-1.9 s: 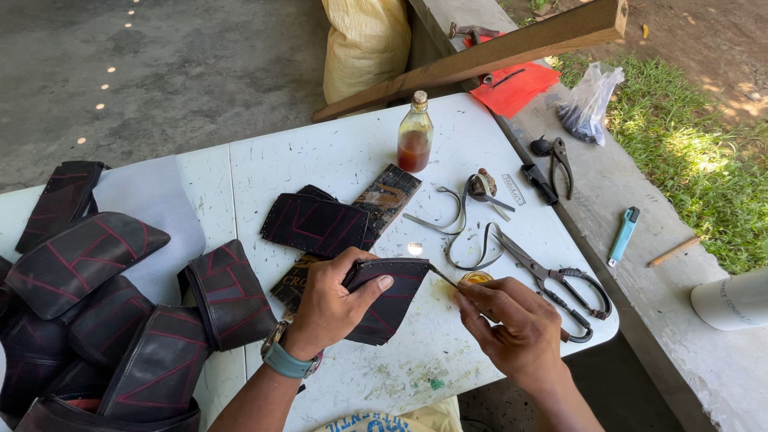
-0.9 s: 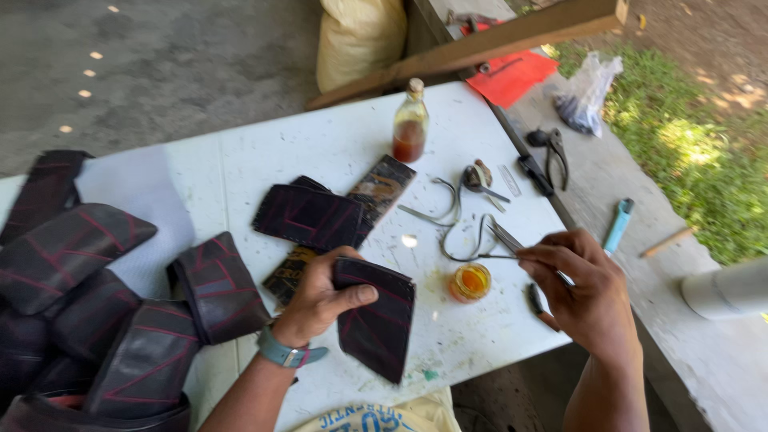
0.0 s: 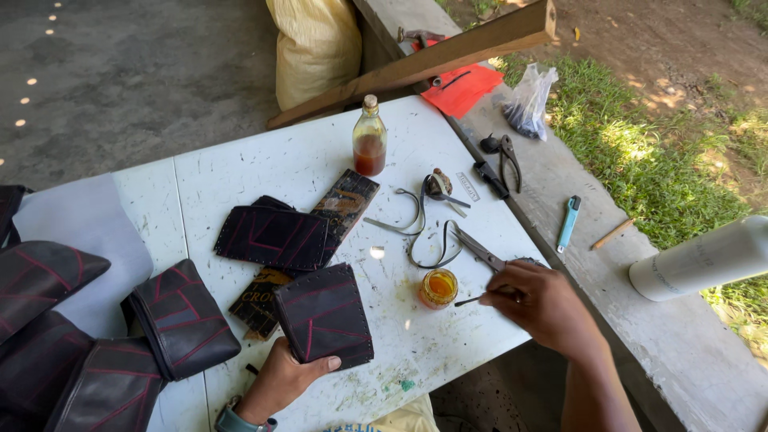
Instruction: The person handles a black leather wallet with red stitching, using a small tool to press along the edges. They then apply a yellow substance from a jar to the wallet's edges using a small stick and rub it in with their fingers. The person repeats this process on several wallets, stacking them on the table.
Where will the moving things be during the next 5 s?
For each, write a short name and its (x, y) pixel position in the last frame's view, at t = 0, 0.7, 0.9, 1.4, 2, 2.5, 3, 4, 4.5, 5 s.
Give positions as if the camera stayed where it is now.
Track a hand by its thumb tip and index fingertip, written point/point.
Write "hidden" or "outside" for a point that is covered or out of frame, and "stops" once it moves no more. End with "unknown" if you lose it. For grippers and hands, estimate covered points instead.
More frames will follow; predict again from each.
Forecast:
black leather wallet with red stitching: (325, 316) (346, 268) (346, 270) (346, 266) (320, 249) (319, 253) (339, 270) (334, 274) (315, 260) (324, 264)
small thin metal tool with wooden handle: (478, 298) (448, 293) (428, 296) (418, 302) (410, 327) (417, 336) (401, 310) (396, 312) (395, 329) (420, 314)
left hand: (338, 363)/(338, 333) (357, 299)/(362, 291) (354, 298)/(359, 293) (351, 297)/(360, 287) (342, 302)/(345, 268) (344, 309)/(345, 272) (343, 299)/(349, 290) (335, 302)/(340, 295) (328, 305)/(335, 274) (333, 307)/(339, 276)
right hand: (484, 294)/(491, 287) (456, 304)/(457, 289) (437, 307)/(440, 296) (432, 309)/(436, 302) (427, 326)/(420, 321) (432, 317)/(419, 337) (410, 319)/(412, 307) (407, 318)/(413, 313) (404, 331)/(416, 324) (425, 318)/(436, 310)

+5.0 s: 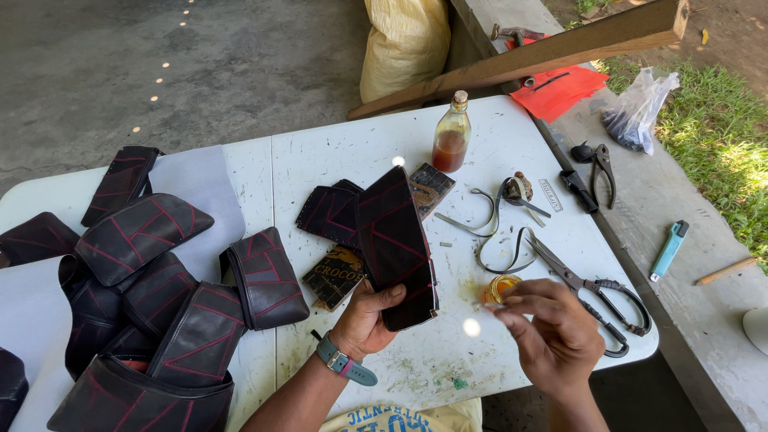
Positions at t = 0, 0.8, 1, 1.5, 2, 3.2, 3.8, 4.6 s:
black leather wallet with red stitching: (397, 247) (377, 235) (395, 274) (389, 276) (404, 295) (376, 272) (377, 279) (386, 269)
small thin metal tool with wooden handle: (496, 305) (538, 253) (561, 250) (553, 251) (472, 280) (538, 277) stops
left hand: (403, 289)/(410, 261) (378, 275)/(380, 243) (373, 279)/(380, 255) (379, 282)/(382, 262) (406, 297)/(409, 265) (376, 274)/(377, 258) (378, 282)/(376, 273) (390, 275)/(387, 250)
right hand: (498, 311)/(511, 305) (544, 277)/(547, 265) (573, 266)/(568, 256) (556, 261)/(554, 250) (480, 305)/(473, 298) (512, 317)/(519, 273) (498, 314)/(505, 278) (516, 330)/(514, 288)

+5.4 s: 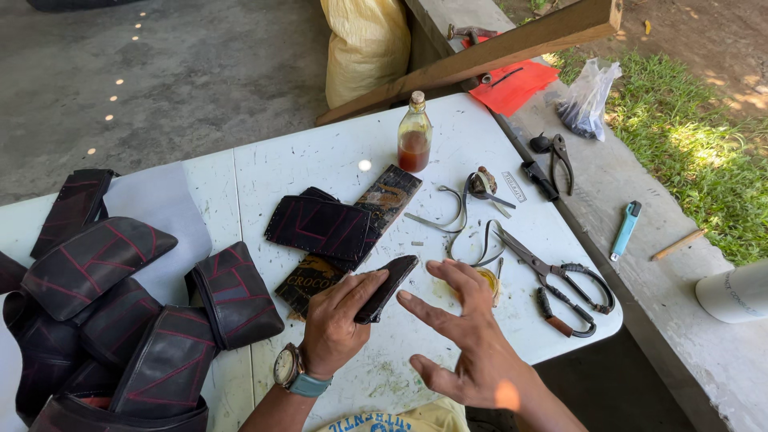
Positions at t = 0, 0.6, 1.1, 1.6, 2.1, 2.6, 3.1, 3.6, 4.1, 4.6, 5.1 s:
black leather wallet with red stitching: (385, 288) (370, 284) (377, 287) (392, 289) (383, 296) (379, 293) (378, 296) (374, 307) (380, 298) (363, 298) (348, 293)
left hand: (374, 298)/(382, 267) (357, 295)/(367, 263) (365, 296)/(374, 266) (373, 305)/(386, 272) (369, 308)/(379, 277) (366, 307)/(376, 274) (365, 309)/(375, 280) (365, 313)/(372, 284) (369, 308)/(374, 279) (351, 312)/(355, 284) (342, 309)/(337, 288)
right hand: (416, 358)/(408, 286) (488, 306)/(484, 280) (473, 311)/(474, 277) (414, 365)/(395, 316) (428, 334)/(406, 295) (405, 359)/(380, 336) (418, 342)/(389, 309) (437, 314)/(424, 273) (408, 341)/(385, 304) (456, 318)/(449, 275) (468, 314)/(472, 285)

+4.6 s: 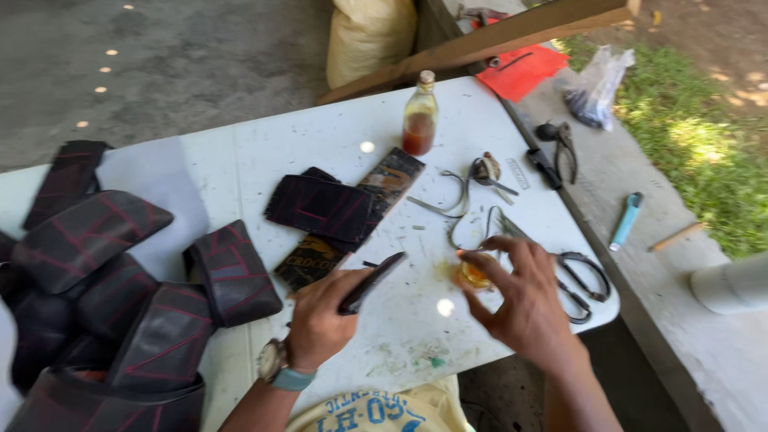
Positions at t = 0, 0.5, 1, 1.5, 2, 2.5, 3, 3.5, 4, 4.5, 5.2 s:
black leather wallet with red stitching: (372, 282) (356, 277) (355, 289) (391, 315) (388, 308) (383, 303) (371, 285) (377, 283) (386, 267) (388, 274) (374, 274)
left hand: (359, 296)/(365, 268) (350, 293)/(345, 272) (354, 275)/(363, 235) (393, 305)/(404, 263) (391, 294)/(406, 260) (387, 290)/(400, 260) (376, 280)/(385, 248) (370, 297)/(379, 252) (385, 278)/(387, 241) (385, 285)/(392, 251) (372, 283)/(376, 241)
right hand: (465, 305)/(459, 261) (475, 302)/(480, 273) (492, 315)/(490, 280) (485, 335)/(465, 259) (451, 341)/(433, 284) (433, 334)/(428, 268) (453, 323)/(446, 290) (492, 294)/(491, 270) (421, 409)/(390, 351) (433, 332)/(406, 294) (472, 300)/(477, 272)

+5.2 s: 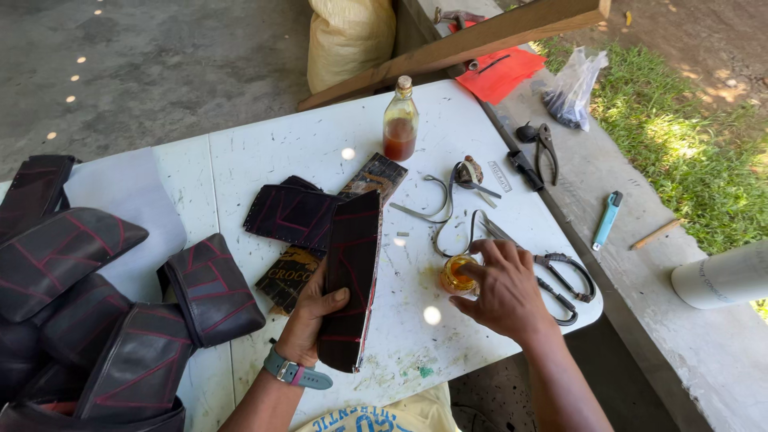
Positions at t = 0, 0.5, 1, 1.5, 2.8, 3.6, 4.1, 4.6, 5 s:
black leather wallet with red stitching: (352, 281) (358, 280) (367, 276) (365, 290) (363, 284) (361, 271) (335, 254) (336, 257) (349, 256)
left hand: (349, 291)/(354, 247) (355, 288)/(357, 244) (364, 286)/(366, 246) (361, 300)/(368, 254) (359, 294)/(372, 253) (359, 278)/(360, 239) (332, 281)/(329, 239) (331, 275)/(335, 246) (348, 269)/(349, 259)
right hand: (453, 303)/(457, 274) (468, 325)/(465, 292) (422, 397)/(391, 335) (408, 358)/(388, 310) (410, 335)/(387, 288) (386, 387)/(355, 364) (465, 292)/(462, 268) (456, 299)/(454, 261) (465, 337)/(452, 272)

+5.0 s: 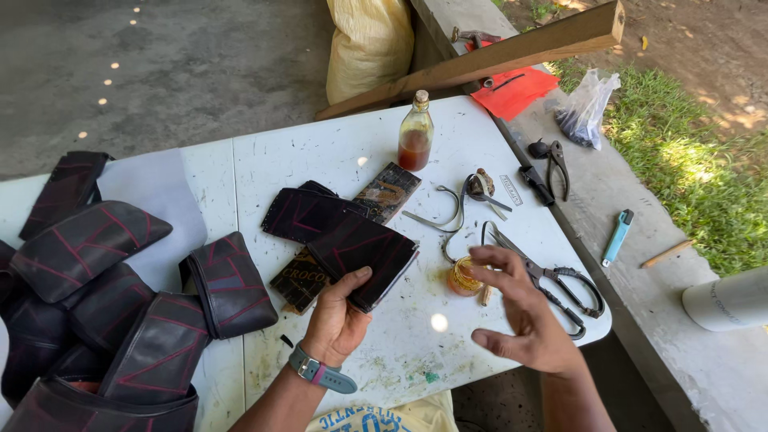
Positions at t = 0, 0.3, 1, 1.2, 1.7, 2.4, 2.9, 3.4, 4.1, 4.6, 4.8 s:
black leather wallet with red stitching: (364, 258) (370, 260) (366, 262) (366, 262) (357, 261) (333, 253) (303, 370) (292, 391) (269, 378) (267, 366) (279, 342)
left hand: (362, 270)/(364, 261) (369, 275)/(370, 264) (365, 271)/(363, 269) (364, 272)/(362, 268) (355, 270)/(357, 265) (332, 280)/(334, 262) (270, 356)/(310, 354) (267, 365)/(301, 373) (252, 352)/(289, 362) (235, 334)/(275, 344) (243, 330)/(289, 329)
right hand: (475, 340)/(464, 276) (438, 328)/(436, 255) (410, 336)/(386, 301) (412, 336)/(384, 305) (402, 337)/(378, 304) (474, 297)/(473, 274) (458, 319)/(462, 279) (450, 395)/(396, 325) (428, 423)/(401, 374) outside/(397, 389) (450, 351)/(454, 311)

